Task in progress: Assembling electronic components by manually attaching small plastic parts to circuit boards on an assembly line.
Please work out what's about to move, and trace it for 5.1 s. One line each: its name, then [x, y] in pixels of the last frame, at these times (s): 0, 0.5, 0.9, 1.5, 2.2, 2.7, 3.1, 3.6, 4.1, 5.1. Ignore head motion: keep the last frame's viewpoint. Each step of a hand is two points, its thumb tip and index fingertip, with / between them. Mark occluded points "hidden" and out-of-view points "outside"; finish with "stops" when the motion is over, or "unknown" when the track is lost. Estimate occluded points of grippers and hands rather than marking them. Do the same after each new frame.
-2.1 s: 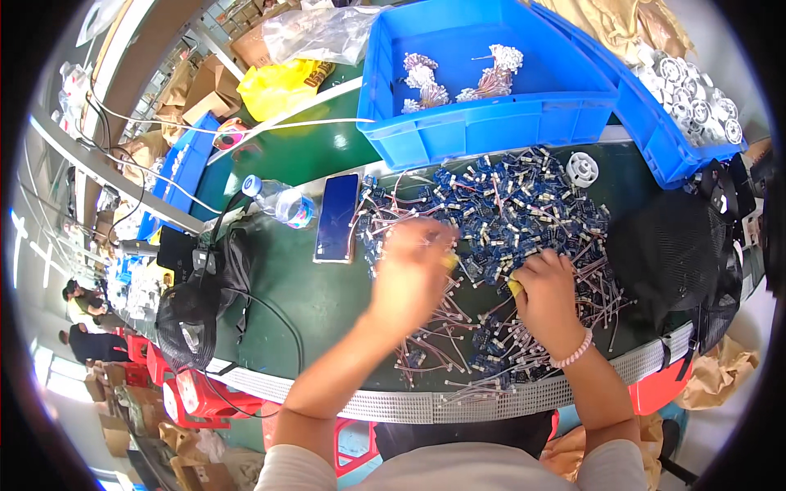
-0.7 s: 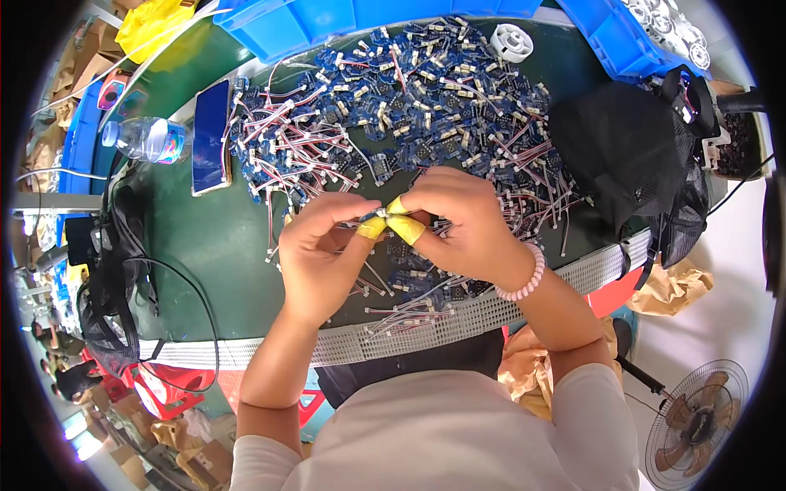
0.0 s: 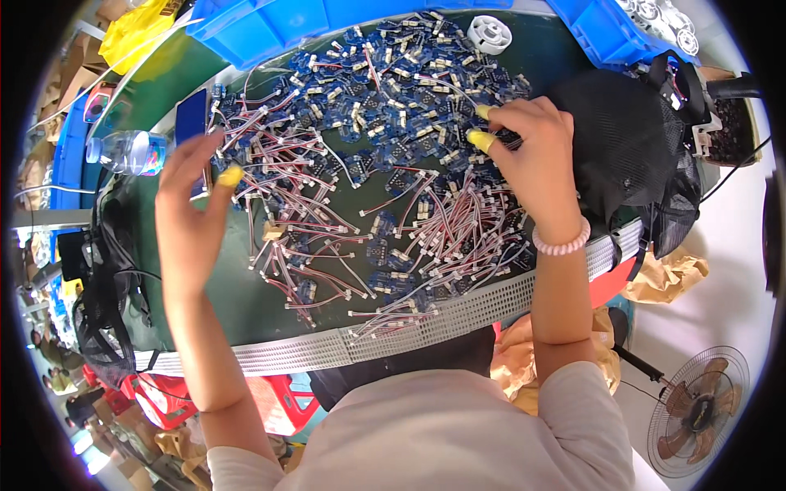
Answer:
small blue circuit board: hidden [329, 201] [340, 211] [346, 221] [350, 230] [333, 221] hidden hidden hidden hidden
short wire with white connectors: hidden hidden [390, 202] [387, 219] [389, 227] hidden hidden hidden hidden hidden
left hand: [228, 173]/[227, 135] [341, 208]/[347, 181] [344, 227]/[347, 186] [341, 232]/[345, 209] [346, 242]/[351, 218] [334, 232]/[337, 208] [299, 162]/[313, 134] [352, 177]/[354, 160] [351, 177]/[361, 153] [337, 225]/[336, 201]
right hand: [483, 139]/[487, 121] [431, 145]/[430, 131] [376, 213]/[370, 200] [382, 225]/[375, 213] [389, 238]/[380, 231] [363, 234]/[362, 218] [371, 217]/[376, 221] [415, 147]/[410, 127] [412, 142]/[414, 129] [366, 221]/[362, 204]

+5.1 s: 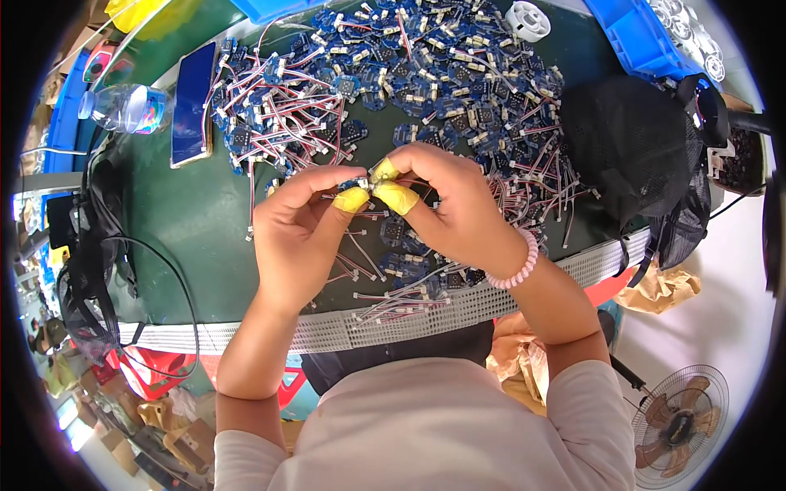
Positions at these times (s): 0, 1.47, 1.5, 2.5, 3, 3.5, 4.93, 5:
small blue circuit board: hidden hidden hidden hidden [348, 192] [361, 176] hidden hidden
short wire with white connectors: hidden hidden hidden hidden [394, 185] [414, 178] hidden hidden
left hand: [355, 197]/[357, 170] [419, 153]/[417, 147] [427, 151]/[425, 144] [315, 166]/[326, 133] [365, 208]/[368, 177] [360, 195]/[369, 158] [336, 188]/[375, 158] [361, 211]/[398, 186]
right hand: [388, 196]/[387, 176] [438, 232]/[439, 218] [446, 233]/[445, 219] [414, 211]/[405, 202] [403, 193]/[394, 173] [400, 186]/[398, 167] [436, 233]/[431, 227] [432, 238]/[431, 227]

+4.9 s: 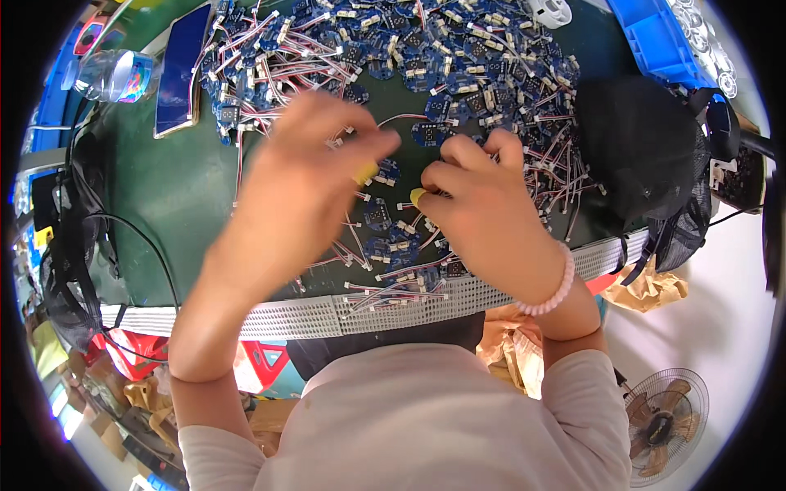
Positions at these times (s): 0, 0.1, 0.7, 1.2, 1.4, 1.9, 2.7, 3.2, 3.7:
small blue circuit board: [386, 172] [383, 170] [353, 154] [364, 157] [365, 164] [371, 177] hidden hidden hidden
small blue circuit board: hidden hidden [393, 209] [393, 209] [393, 209] [393, 209] [373, 171] [361, 149] [368, 155]
short wire with white connectors: hidden hidden [436, 147] [419, 155] [420, 160] [424, 178] hidden hidden hidden
left hand: [333, 161]/[380, 129] [358, 188]/[401, 162] [367, 174]/[365, 134] [366, 184]/[375, 124] [357, 181]/[373, 141] [369, 192]/[377, 165] [377, 227]/[400, 194] [364, 167]/[369, 127] [366, 176]/[373, 140]
right hand: [438, 216]/[433, 209] [433, 220]/[432, 209] [413, 176]/[416, 150] [407, 176]/[408, 156] [404, 179]/[410, 165] [410, 187]/[408, 175] [444, 206]/[436, 199] [412, 165]/[412, 149] [412, 171]/[411, 155]

